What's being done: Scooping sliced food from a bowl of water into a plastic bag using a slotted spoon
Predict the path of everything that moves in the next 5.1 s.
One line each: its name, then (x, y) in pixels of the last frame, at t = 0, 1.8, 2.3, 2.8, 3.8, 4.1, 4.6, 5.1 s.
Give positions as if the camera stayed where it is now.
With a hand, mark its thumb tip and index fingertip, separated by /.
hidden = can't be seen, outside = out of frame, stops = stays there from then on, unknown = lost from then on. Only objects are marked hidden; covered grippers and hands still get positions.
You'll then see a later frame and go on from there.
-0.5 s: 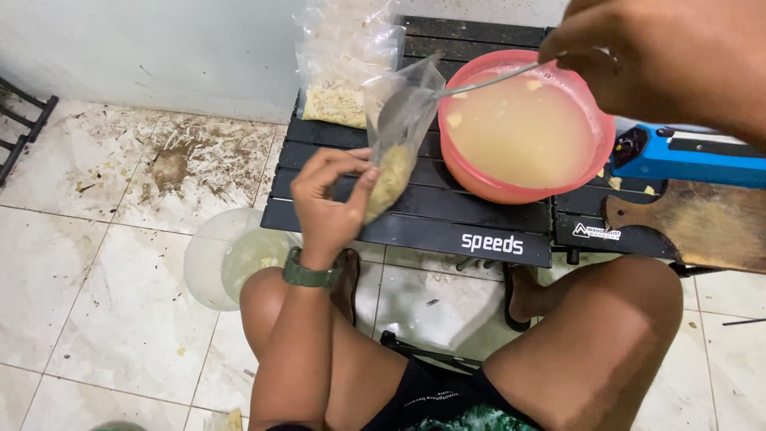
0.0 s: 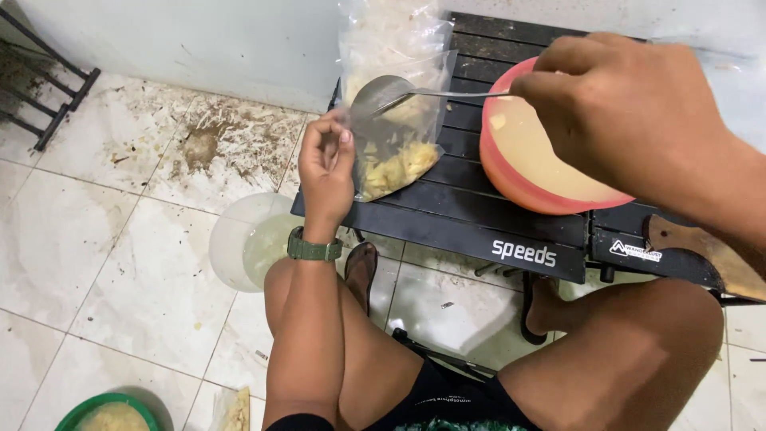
clear plastic bag of yellow slices: (396, 132) (401, 136) (401, 132) (400, 130) (403, 132) (398, 129) (417, 113) (521, 141)
metal strainer spoon: (413, 92) hidden hidden (413, 112) (418, 117) (446, 75) (623, 122) (689, 146)
left hand: (348, 136)/(345, 137) (352, 130)/(355, 135) (353, 130)/(352, 134) (356, 133)/(356, 132) (363, 129)/(363, 128) (352, 125)/(352, 126) (369, 118)/(368, 113) (469, 99)/(459, 102)

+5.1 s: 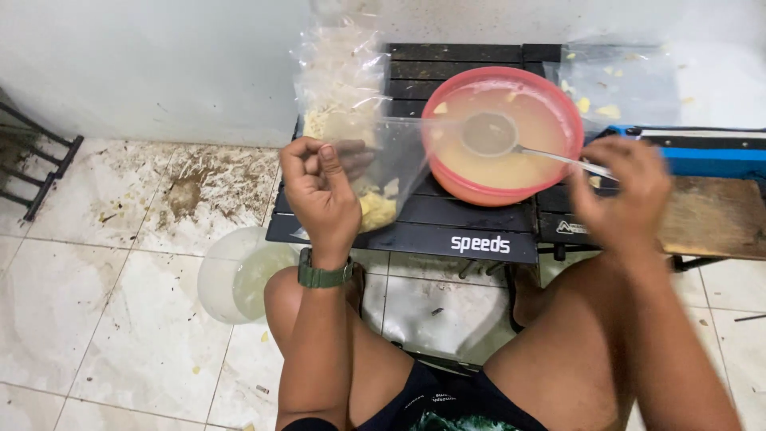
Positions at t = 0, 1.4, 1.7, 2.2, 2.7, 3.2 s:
clear plastic bag of yellow slices: (379, 170) (559, 168) (563, 180) (563, 196) (559, 208) (559, 210)
metal strainer spoon: (521, 148) (554, 171) stops
left hand: (328, 147)/(326, 150) (471, 202)/(483, 170) (488, 190)/(493, 185) (505, 205)/(505, 194) (515, 220)/(514, 196) (531, 210)/(484, 227)
right hand: (575, 162)/(582, 154) (563, 253)/(563, 232) (568, 255)/(569, 235) (564, 259)/(569, 236) (565, 255)/(571, 232) (565, 267)/(568, 253)

